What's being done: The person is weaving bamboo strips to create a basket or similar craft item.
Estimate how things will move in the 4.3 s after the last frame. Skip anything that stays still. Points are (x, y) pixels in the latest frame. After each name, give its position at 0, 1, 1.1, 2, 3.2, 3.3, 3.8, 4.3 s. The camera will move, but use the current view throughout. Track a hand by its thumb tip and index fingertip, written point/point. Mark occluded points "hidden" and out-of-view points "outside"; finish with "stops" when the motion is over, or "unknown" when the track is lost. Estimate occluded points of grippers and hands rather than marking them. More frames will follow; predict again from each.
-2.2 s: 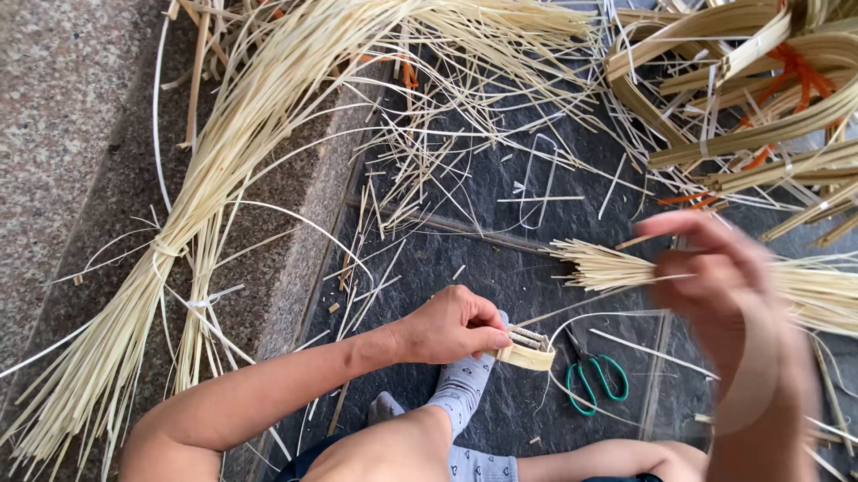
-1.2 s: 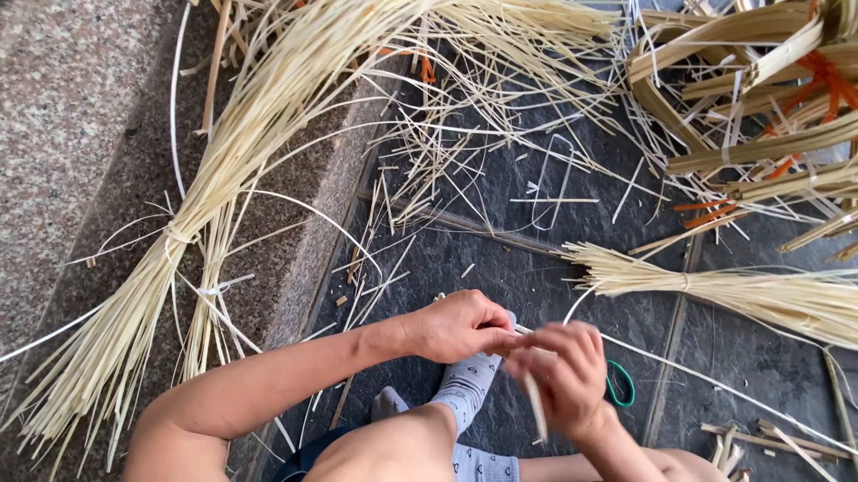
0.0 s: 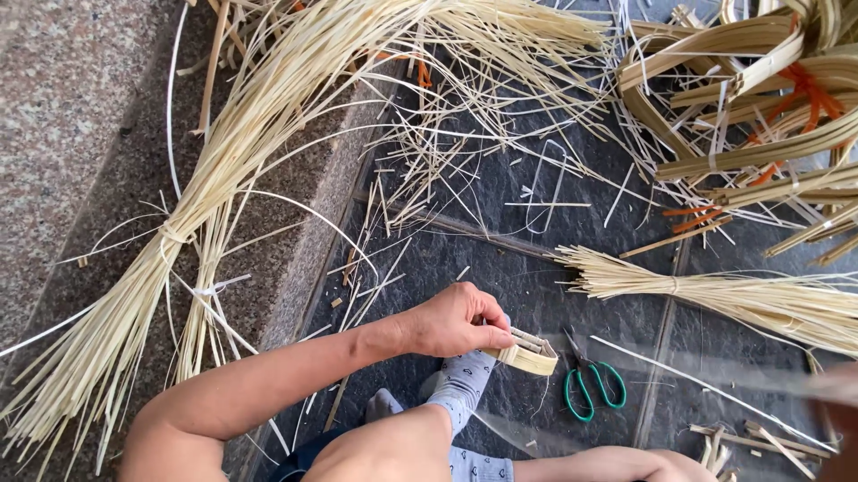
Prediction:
U-shaped bamboo frame with wrapped crossbars: (526, 353) (508, 352) (507, 352) (521, 358) stops
thin bamboo binding strip: (670, 375) (532, 348) (524, 341) (664, 384) (541, 367) (556, 381) (656, 380) (645, 310)
left hand: (508, 345)/(505, 341) (493, 360)/(507, 355) (492, 361)/(500, 353) (501, 348)/(499, 344) (505, 350)/(496, 351) (503, 357)/(498, 351) (496, 372)/(511, 347) (495, 371)/(512, 347)
right hand: (792, 427)/(743, 424) (509, 319)/(516, 323) (506, 318)/(512, 321) (726, 452)/(701, 433) (543, 325)/(541, 326) (533, 321)/(529, 327) (623, 350)/(629, 376) (729, 341)/(703, 315)

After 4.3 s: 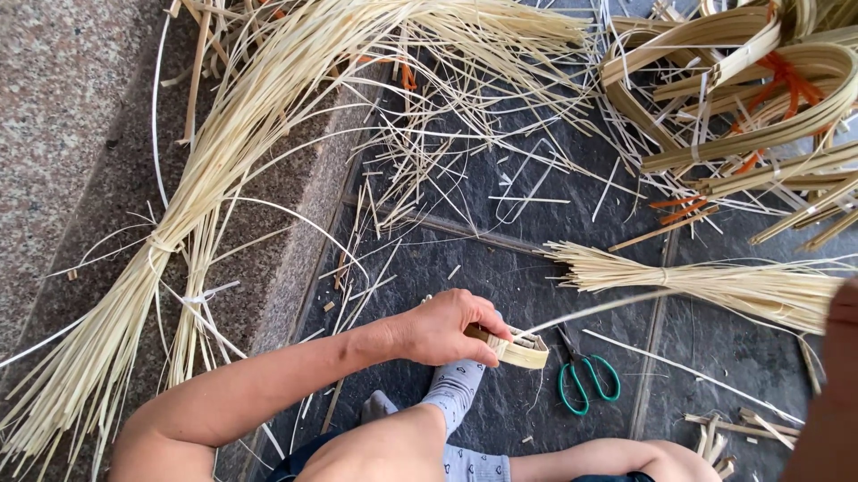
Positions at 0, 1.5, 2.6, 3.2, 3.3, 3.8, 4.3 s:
U-shaped bamboo frame with wrapped crossbars: (515, 349) (499, 342) (521, 349) (489, 334) (488, 332) (499, 334) (511, 345)
thin bamboo binding strip: (637, 300) (513, 378) hidden (489, 254) (484, 252) (604, 378) (709, 284)
left hand: (491, 366)/(508, 342) (494, 365)/(479, 323) (491, 357)/(501, 339) (481, 352)/(499, 334) (480, 351)/(498, 332) (485, 354)/(505, 328) (485, 358)/(497, 332)
right hand: (720, 328)/(695, 303) (497, 328)/(496, 319) unknown

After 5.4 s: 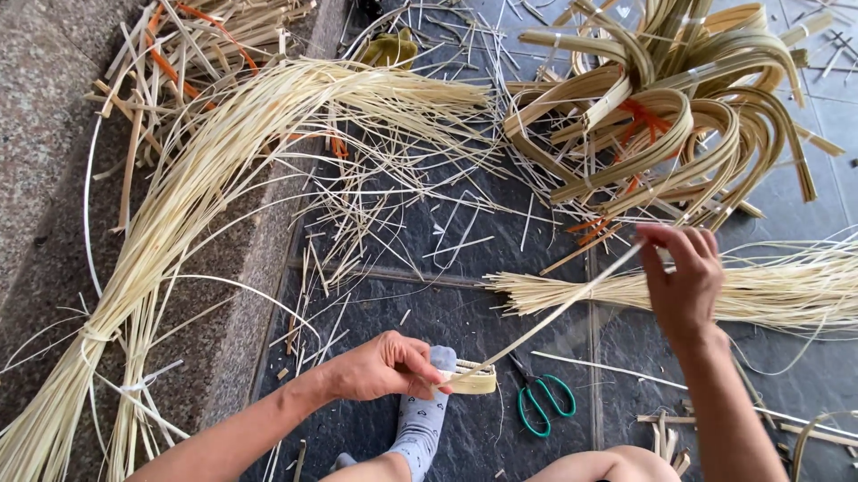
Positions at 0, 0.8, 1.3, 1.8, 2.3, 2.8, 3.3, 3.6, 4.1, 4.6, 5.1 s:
U-shaped bamboo frame with wrapped crossbars: (465, 379) (465, 380) (468, 382) (462, 382) (460, 384) (455, 381) (445, 385) (448, 385) stops
thin bamboo binding strip: (590, 288) (641, 300) (601, 214) (621, 214) (599, 156) (581, 182) (571, 130) (579, 130) (587, 130) (584, 146) (591, 136)
right hand: (650, 240)/(650, 223) (723, 326)/(719, 318) (626, 364)/(612, 364) (582, 345)/(564, 340) (480, 308)/(468, 295) (481, 335)/(474, 320) (463, 378)/(449, 361) (458, 376)/(449, 362) (452, 377)/(451, 363) (454, 387)/(447, 372) (456, 382)/(453, 374)

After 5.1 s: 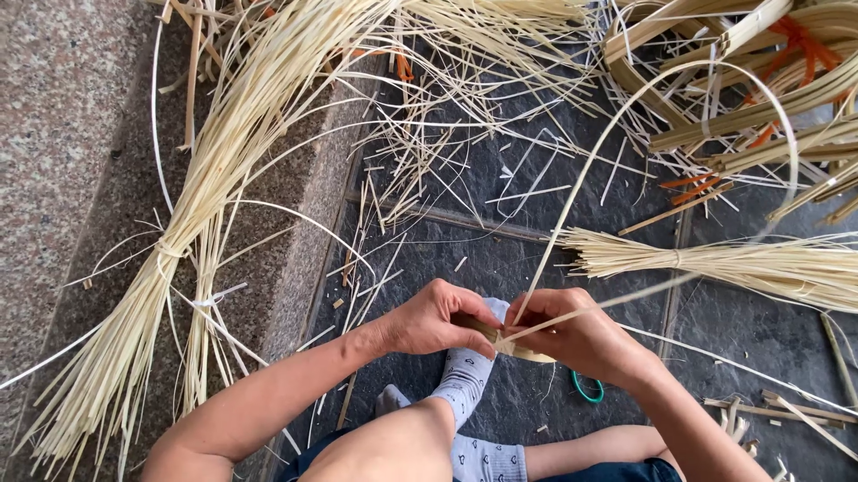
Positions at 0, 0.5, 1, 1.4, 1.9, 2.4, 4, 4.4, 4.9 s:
U-shaped bamboo frame with wrapped crossbars: (507, 345) (506, 343) (505, 345) (506, 327) (516, 283) (576, 282) (532, 270) (551, 350) (546, 343)
thin bamboo binding strip: (737, 70) (683, 85) (657, 83) (666, 46) (644, 131) (569, 215) hidden (571, 435) (689, 407)
left hand: (487, 353)/(499, 330) (486, 350)/(498, 328) (484, 354)/(494, 334) (487, 338)/(498, 318) (509, 284)/(515, 269) (561, 268)/(568, 248) (504, 258)/(510, 250) (537, 361)/(549, 335) (537, 384)/(548, 361)
right hand: (514, 338)/(510, 329) (512, 334)/(509, 326) (509, 336)/(508, 328) (521, 339)/(523, 311) (526, 313)/(535, 303) (552, 431)/(599, 396) unknown

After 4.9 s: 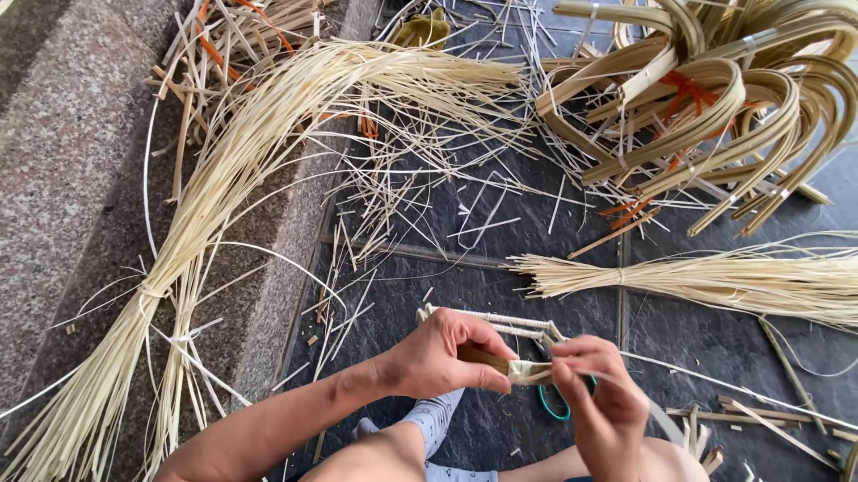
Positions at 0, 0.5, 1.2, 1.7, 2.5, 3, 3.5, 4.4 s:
U-shaped bamboo frame with wrapped crossbars: (509, 348) (504, 336) (545, 320) (584, 285) (591, 362) (559, 350) (559, 354) (590, 358)
thin bamboo binding strip: (637, 395) (645, 391) (628, 451) (581, 436) (608, 438) hidden hidden (658, 366)
left hand: (502, 385)/(512, 365) (495, 424)/(505, 406) (498, 433)/(501, 424) (491, 434)/(484, 423) (509, 369)/(511, 373) (469, 309)/(473, 322) (468, 310)/(476, 322) (494, 334)/(504, 351)
right hand: (556, 376)/(557, 375) (542, 380)/(537, 386) (548, 392)/(558, 397) (508, 375)/(514, 371) (524, 384)/(526, 366) unknown

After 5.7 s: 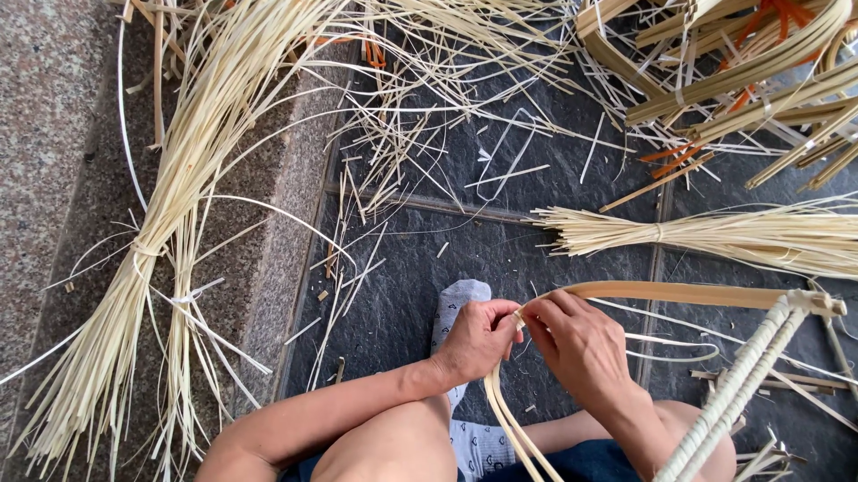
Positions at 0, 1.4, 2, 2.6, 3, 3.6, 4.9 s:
U-shaped bamboo frame with wrapped crossbars: (623, 341) (612, 332) (531, 321) (474, 294) (522, 303) (553, 323) (607, 341)
thin bamboo binding strip: (664, 345) (619, 350) (566, 363) (529, 388) (521, 388) (539, 408) (558, 338)
green-handled scissors: (591, 357) (591, 357) (591, 357) (582, 347) (567, 356) (566, 367) (577, 338)
left hand: (521, 317)/(529, 330) (515, 316)/(524, 331) (506, 324)/(519, 328) (507, 336)/(527, 338) (512, 336)/(526, 331) (522, 342)/(535, 351) (516, 320)/(528, 329)
right hand: (527, 320)/(530, 314) (523, 317)/(529, 313) (627, 320)/(618, 304) (579, 356)/(592, 333) (550, 361)/(564, 346) (554, 365)/(575, 349) (584, 354)/(580, 332)

